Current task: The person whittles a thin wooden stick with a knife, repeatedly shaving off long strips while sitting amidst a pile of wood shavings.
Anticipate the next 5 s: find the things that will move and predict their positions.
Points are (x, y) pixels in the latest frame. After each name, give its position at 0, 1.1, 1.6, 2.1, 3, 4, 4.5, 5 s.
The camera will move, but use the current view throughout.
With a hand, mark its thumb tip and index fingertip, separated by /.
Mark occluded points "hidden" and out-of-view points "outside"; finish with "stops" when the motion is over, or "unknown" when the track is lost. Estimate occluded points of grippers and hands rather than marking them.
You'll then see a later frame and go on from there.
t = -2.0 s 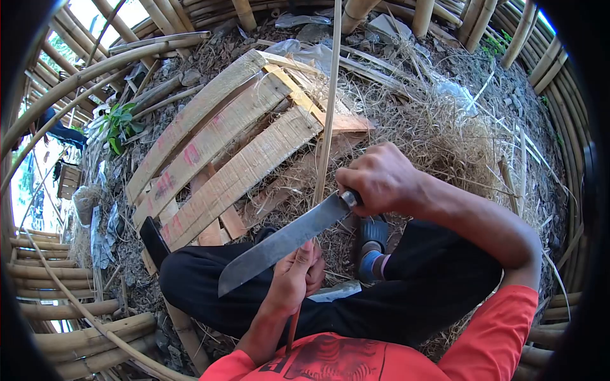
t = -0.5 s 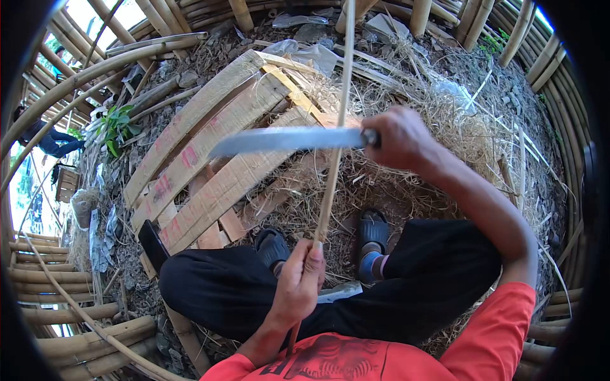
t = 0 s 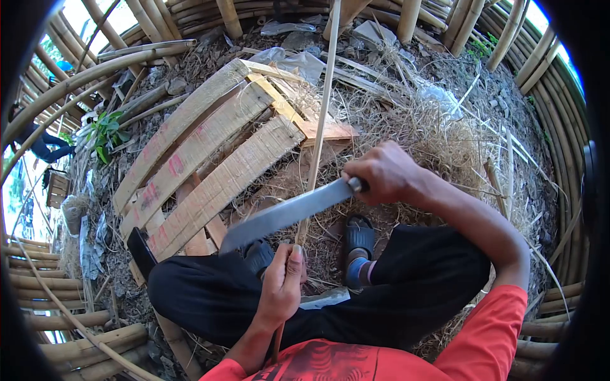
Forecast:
large steel knife with black handle: (295, 210) (295, 181) (334, 124) (370, 106) (381, 88) (288, 184) (287, 182) (293, 196)
long thin wooden stick: (312, 181) (285, 204) (295, 204) (307, 223) (322, 239) (297, 218) (305, 223) (307, 221)
left hand: (297, 252)/(302, 264) (278, 262)/(282, 272) (281, 271)/(286, 277) (283, 300)/(285, 309) (293, 310)/(294, 319) (284, 243)/(290, 271) (290, 251)/(297, 273) (294, 246)/(302, 269)
right hand: (356, 183)/(362, 181) (359, 160)/(359, 156) (390, 130)/(390, 132) (414, 120)/(419, 127) (369, 110)/(371, 123) (345, 188)/(353, 177) (353, 172)/(358, 168) (354, 190)/(362, 188)

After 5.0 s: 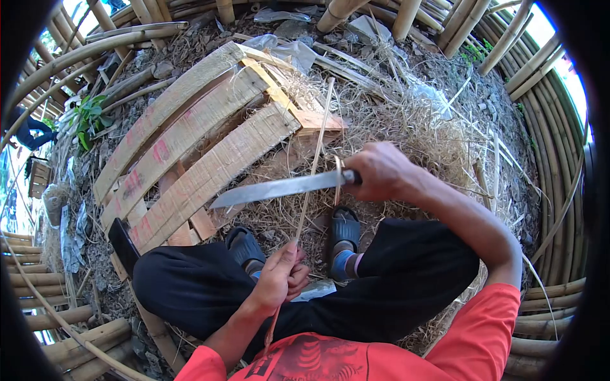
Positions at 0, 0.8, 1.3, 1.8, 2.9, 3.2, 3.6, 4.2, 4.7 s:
large steel knife with black handle: (288, 187) (326, 111) (357, 86) (381, 102) (369, 91) (267, 196) (297, 120) (326, 84) (266, 169)
long thin wooden stick: (303, 213) (306, 219) (313, 215) (304, 210) (325, 209) (288, 200) stops
left hand: (290, 240)/(297, 263) (291, 246)/(296, 269) (298, 253)/(301, 277) (296, 243)/(297, 260) (312, 245)/(315, 258) (280, 226)/(284, 247) (277, 228)/(280, 249) (274, 220)/(280, 247) (275, 231)/(281, 261)
right hand: (351, 183)/(358, 181) (377, 129)/(385, 141) (389, 121)/(391, 129) (389, 129)/(395, 134) (375, 124)/(384, 136) (337, 181)/(341, 175) (357, 119)/(364, 128) (358, 116)/(371, 120) (341, 157)/(345, 150)

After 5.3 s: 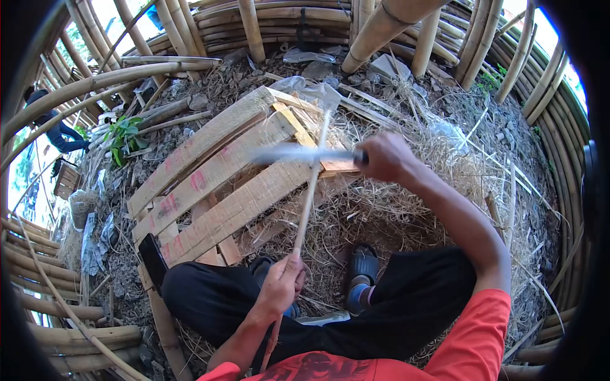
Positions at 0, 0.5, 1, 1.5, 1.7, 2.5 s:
large steel knife with black handle: (309, 154) (341, 128) (354, 91) (290, 223) (320, 152) (269, 248)
right hand: (362, 162)/(368, 164) (384, 131)/(391, 137) (387, 117)/(393, 120) (340, 208)/(340, 201) (368, 157)/(370, 156) (326, 225)/(331, 219)

